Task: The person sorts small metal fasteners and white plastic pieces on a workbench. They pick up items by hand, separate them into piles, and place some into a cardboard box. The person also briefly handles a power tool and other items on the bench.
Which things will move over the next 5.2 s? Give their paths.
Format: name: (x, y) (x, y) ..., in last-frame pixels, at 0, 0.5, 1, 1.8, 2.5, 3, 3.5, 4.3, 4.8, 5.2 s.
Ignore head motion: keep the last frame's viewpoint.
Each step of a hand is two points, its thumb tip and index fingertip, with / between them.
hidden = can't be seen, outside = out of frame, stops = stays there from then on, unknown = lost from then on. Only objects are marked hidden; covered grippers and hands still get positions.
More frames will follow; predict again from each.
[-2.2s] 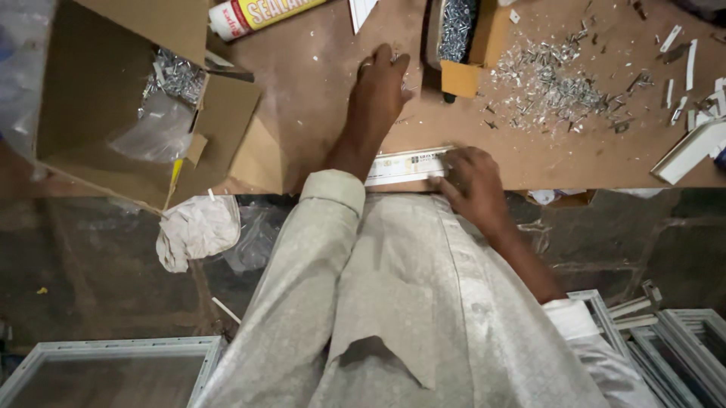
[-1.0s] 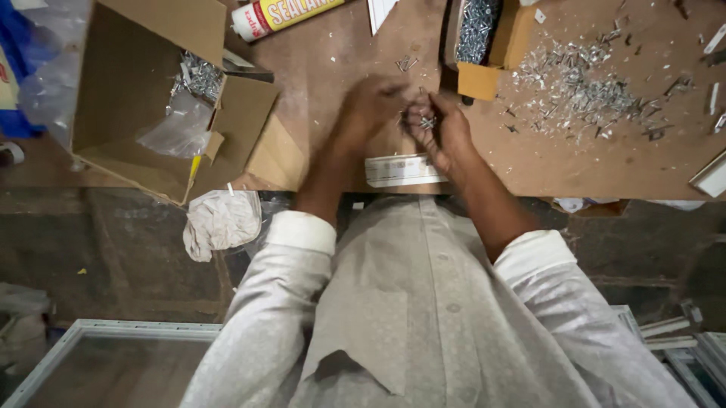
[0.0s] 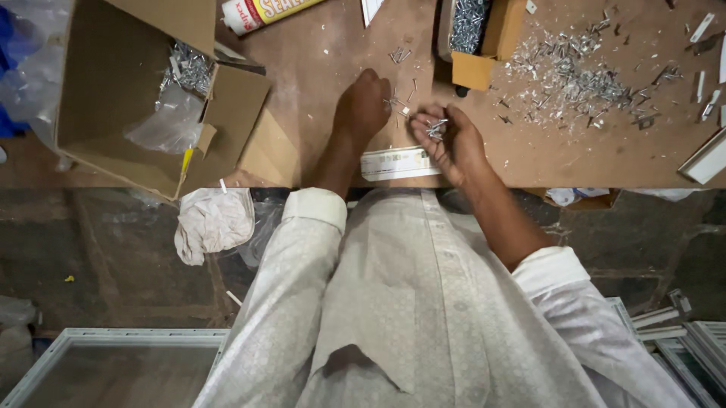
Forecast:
handful of small metal screws: (436, 129) (434, 122) (453, 136) (432, 127) (430, 130) (460, 142) (451, 137) (440, 121) (446, 134) (437, 156)
left hand: (387, 97)/(389, 93) (406, 108)/(399, 101) (402, 51)/(401, 38) (385, 90)/(393, 75) (414, 114)/(414, 100) (400, 88)/(402, 86) (393, 82)/(397, 79) (408, 103)/(404, 97) (397, 118)/(390, 114) (387, 113)/(391, 109)
right hand: (452, 103)/(424, 107) (447, 93)/(422, 99) (463, 112)/(446, 118) (436, 99)/(424, 109) (438, 105)/(421, 112) (469, 116)/(455, 123) (459, 112)/(443, 117) (447, 91)/(425, 97) (449, 111)/(435, 119) (443, 132)/(431, 141)

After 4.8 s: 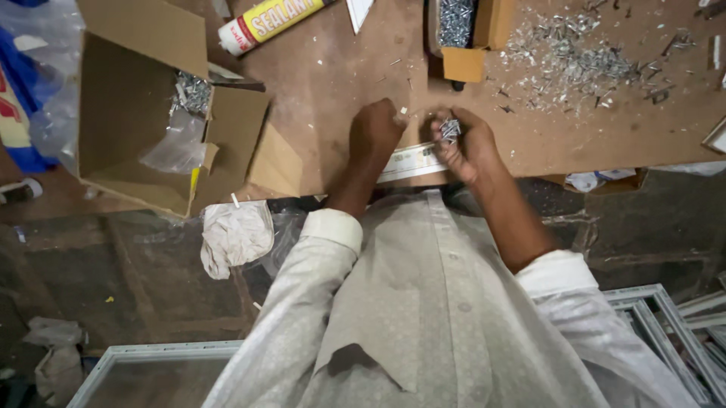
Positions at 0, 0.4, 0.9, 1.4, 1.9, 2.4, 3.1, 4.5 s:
handful of small metal screws: (450, 129) (443, 153) (440, 136) (454, 161) (460, 157) (451, 144) (466, 137) hidden
left hand: (400, 118)/(392, 115) (390, 115)/(393, 110) (423, 122)/(420, 111) (390, 57)/(393, 54) (388, 62)/(392, 55) (430, 118)/(425, 113) (452, 124)/(450, 110) (443, 185)/(434, 175)
right hand: (452, 106)/(438, 115) (448, 128)/(436, 138) (450, 112)/(434, 115) (459, 139)/(447, 148) (466, 136)/(454, 143) (460, 122)/(445, 129) (480, 116)/(457, 116) outside

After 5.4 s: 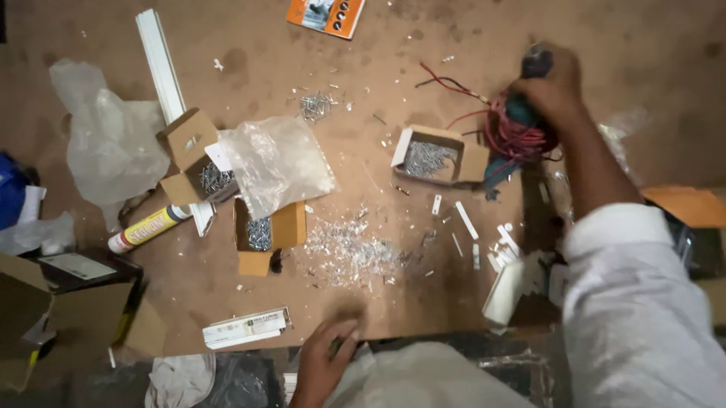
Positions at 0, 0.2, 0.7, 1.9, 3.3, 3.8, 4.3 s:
teal power drill wrapped in red cord: (520, 122) (598, 116) outside outside outside outside outside
left hand: (353, 336)/(350, 324) (374, 316)/(374, 296) (612, 355)/(639, 298) outside outside outside outside
right hand: (507, 88)/(526, 65) (603, 87)/(632, 81) outside outside outside outside outside

